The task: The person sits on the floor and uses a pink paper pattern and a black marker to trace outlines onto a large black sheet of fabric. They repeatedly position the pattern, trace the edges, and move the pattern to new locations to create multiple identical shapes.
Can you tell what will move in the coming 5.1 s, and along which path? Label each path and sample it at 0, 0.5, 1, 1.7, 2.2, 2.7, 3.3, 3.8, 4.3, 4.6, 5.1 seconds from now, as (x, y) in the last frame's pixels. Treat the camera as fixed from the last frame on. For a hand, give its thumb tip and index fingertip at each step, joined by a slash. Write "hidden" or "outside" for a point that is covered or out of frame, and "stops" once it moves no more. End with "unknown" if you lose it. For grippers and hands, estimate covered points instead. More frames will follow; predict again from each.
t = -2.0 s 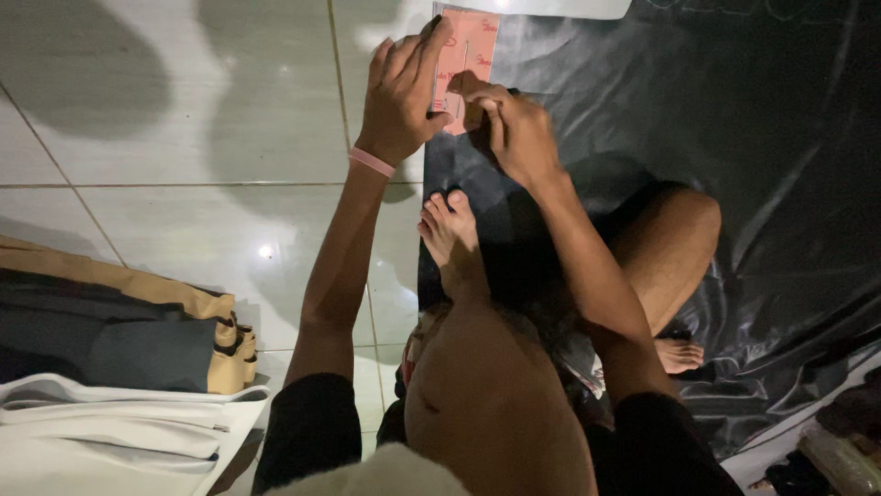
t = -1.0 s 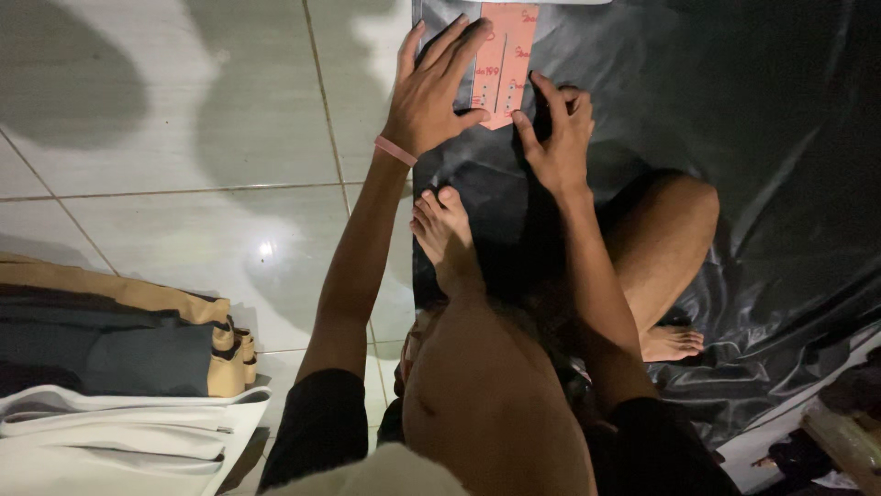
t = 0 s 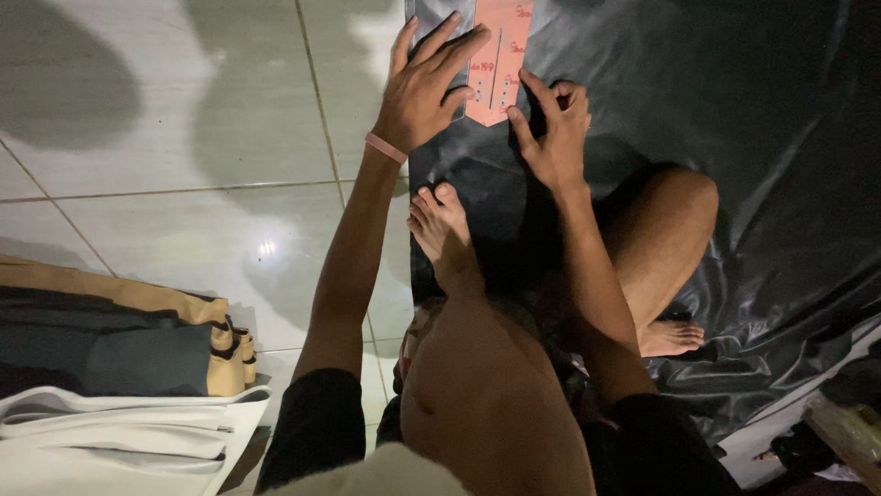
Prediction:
thin black marker: (566, 96) (588, 83) (554, 25) (488, 132) (525, 67) (520, 112) (524, 91) (520, 100) (525, 83) (523, 86) (500, 96)
left hand: (472, 92)/(484, 33) (465, 86)/(495, 40) (473, 86)/(513, 38) (482, 72)/(514, 36) (466, 88)/(499, 23) (462, 77)/(495, 16) (473, 89)/(494, 19) (465, 89)/(492, 20) (464, 87)/(493, 20) (473, 95)/(491, 20) (469, 87)/(492, 18)
right hand: (508, 114)/(526, 76) (536, 94)/(559, 64) (577, 39)/(568, 25) (505, 157)/(493, 144) (547, 81)/(537, 68) (538, 123)/(527, 113) (548, 98)/(538, 94) (541, 105)/(532, 97) (545, 90)/(535, 86) (543, 94)/(534, 87) (521, 99)/(511, 95)

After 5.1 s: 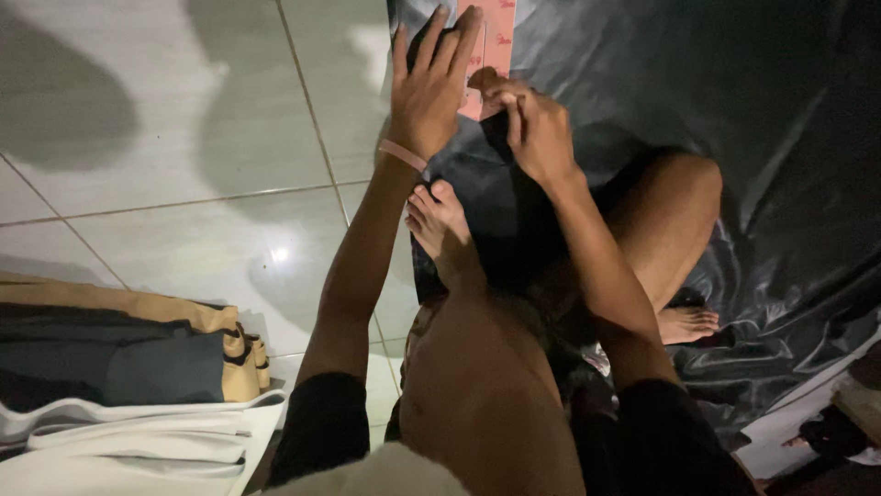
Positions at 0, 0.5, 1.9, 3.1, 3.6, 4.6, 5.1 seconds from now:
pink slotted paper pattern with pointed end: (485, 55) (485, 61) (575, 90) (564, 68) (566, 59) stops
thin black marker: (486, 92) (549, 93) hidden hidden (653, 66) hidden hidden
left hand: (456, 86)/(472, 15) (519, 104)/(487, 50) (436, 278)/(418, 269) (321, 298)/(315, 304) (521, 76)/(521, 22) (496, 76)/(523, 48) (526, 103)/(521, 53)
right hand: (507, 94)/(497, 91) (577, 114)/(563, 108) (544, 176)/(578, 150) (552, 107)/(595, 40) (554, 99)/(593, 34) (546, 102)/(582, 38) (548, 101)/(584, 37)

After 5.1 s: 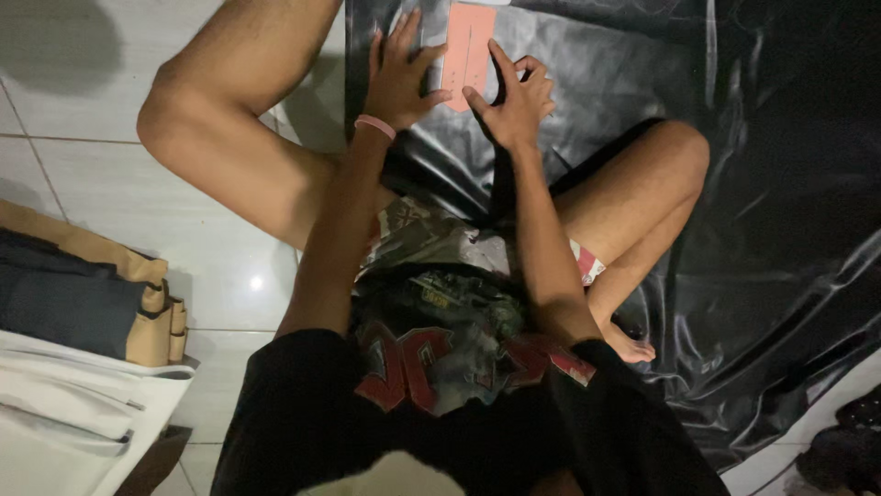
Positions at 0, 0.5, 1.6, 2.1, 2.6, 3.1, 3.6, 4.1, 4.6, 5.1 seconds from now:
pink slotted paper pattern with pointed end: (467, 56) (469, 55) (468, 55) (466, 56) (467, 58) (467, 58) (467, 58) (467, 63) (467, 61) (514, 65)
thin black marker: hidden (519, 28) (451, 117) (491, 69) (481, 92) (490, 88) (492, 75) (467, 89) (470, 77) (561, 43)
left hand: (446, 97)/(441, 52) (451, 73)/(480, 48) (448, 84)/(476, 47) (452, 90)/(466, 21) (451, 99)/(460, 22) (449, 101)/(457, 27) (450, 101)/(454, 27) (450, 99)/(457, 30) (448, 99)/(456, 32) (497, 110)/(507, 42)
right hand: (465, 99)/(492, 49) (540, 26)/(532, 23) (464, 123)/(449, 111) (507, 77)/(497, 65) (495, 95)/(482, 88) (497, 84)/(490, 84) (507, 67)/(499, 66) (478, 87)/(470, 86) (483, 76)/(468, 69) (609, 43)/(587, 40)

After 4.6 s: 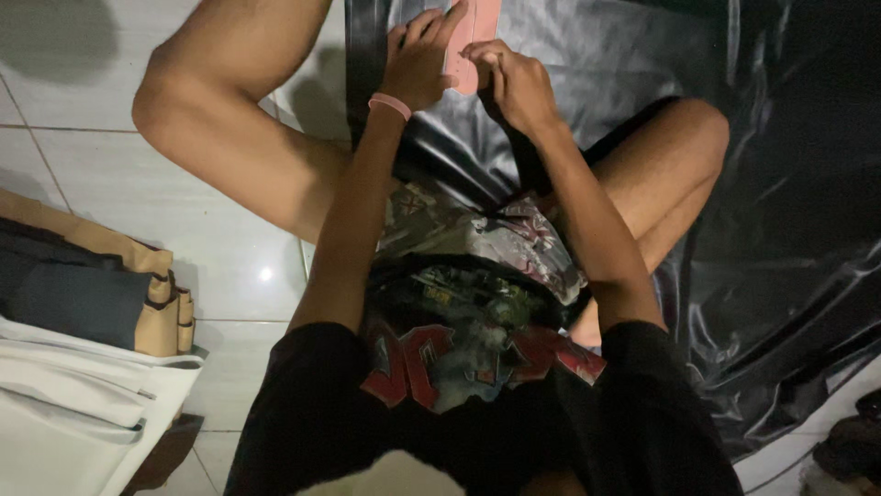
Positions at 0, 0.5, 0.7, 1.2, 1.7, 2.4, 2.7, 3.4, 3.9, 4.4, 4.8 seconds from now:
pink slotted paper pattern with pointed end: (472, 40) (521, 43) stops
thin black marker: (475, 56) (572, 16) (572, 9) (569, 14) (572, 13) (551, 19) (524, 96) (542, 30) (543, 46) (540, 69) (541, 65)
left hand: (453, 81)/(460, 8) (505, 92)/(514, 18) (504, 91)/(510, 15) (502, 68)/(512, 12) (504, 67)/(513, 13) (496, 64)/(524, 36) (496, 67)/(523, 33) (499, 68)/(514, 13) (500, 69)/(511, 11) (501, 67)/(510, 10) (501, 76)/(510, 12)
right hand: (488, 54)/(473, 47) (624, 16)/(600, 13) (626, 15)/(602, 10) (628, 15)/(602, 12) (627, 16)/(601, 12) (567, 28)/(558, 14) (540, 100)/(532, 93) (559, 32)/(550, 21) (563, 51)/(552, 35) (559, 70)/(551, 69) (559, 61)/(551, 60)

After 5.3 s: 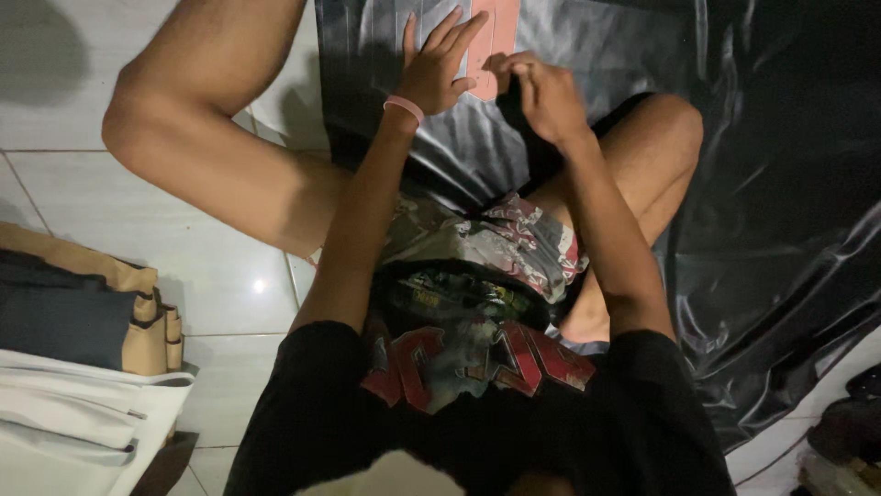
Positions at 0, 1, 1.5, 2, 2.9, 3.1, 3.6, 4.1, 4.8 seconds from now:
pink slotted paper pattern with pointed end: (491, 45) (501, 47) (544, 41) (542, 38) stops
thin black marker: (500, 70) (548, 31) (590, 11) (594, 10) (585, 18) (584, 18) outside outside (532, 92)
left hand: (474, 86)/(479, 17) (480, 91)/(491, 23) (522, 86)/(537, 20) (521, 82)/(534, 12) (524, 72)/(536, 14) (523, 73)/(535, 14) (516, 73)/(540, 32) stops
right hand: (516, 66)/(509, 67) (588, 28)/(566, 28) (638, 17)/(614, 12) (647, 14)/(621, 9) (637, 13)/(610, 10) (633, 11)/(607, 10) outside outside (546, 100)/(533, 91)

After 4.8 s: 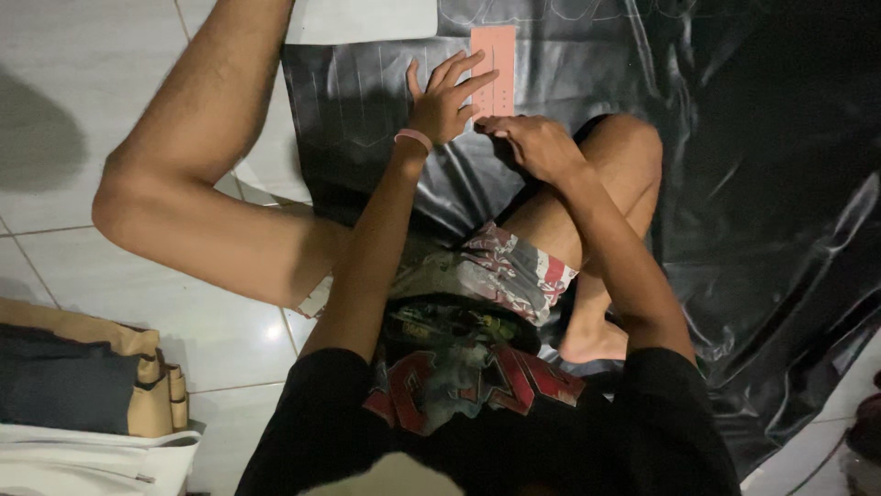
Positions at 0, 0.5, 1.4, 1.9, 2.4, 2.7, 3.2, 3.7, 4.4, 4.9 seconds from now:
pink slotted paper pattern with pointed end: (493, 76) (494, 76) (494, 79) (493, 76) (493, 72) (500, 79) (541, 79) stops
thin black marker: (490, 130) (509, 70) (520, 99) (499, 104) (501, 90) (597, 93) hidden hidden hidden hidden
left hand: (474, 109)/(495, 76) (477, 109)/(488, 60) (478, 109)/(481, 57) (477, 107)/(481, 55) (479, 106)/(483, 51) (486, 111)/(491, 60) (520, 112)/(535, 75) (453, 117)/(441, 87) (438, 104)/(416, 79) (526, 112)/(523, 69)
right hand: (504, 135)/(490, 128) (521, 74)/(509, 65) (538, 85)/(527, 87) (515, 101)/(508, 100) (515, 85)/(503, 84) (609, 105)/(592, 89) (722, 365)/(718, 359) (716, 303)/(711, 301) (730, 281)/(730, 281) (782, 218)/(797, 216)

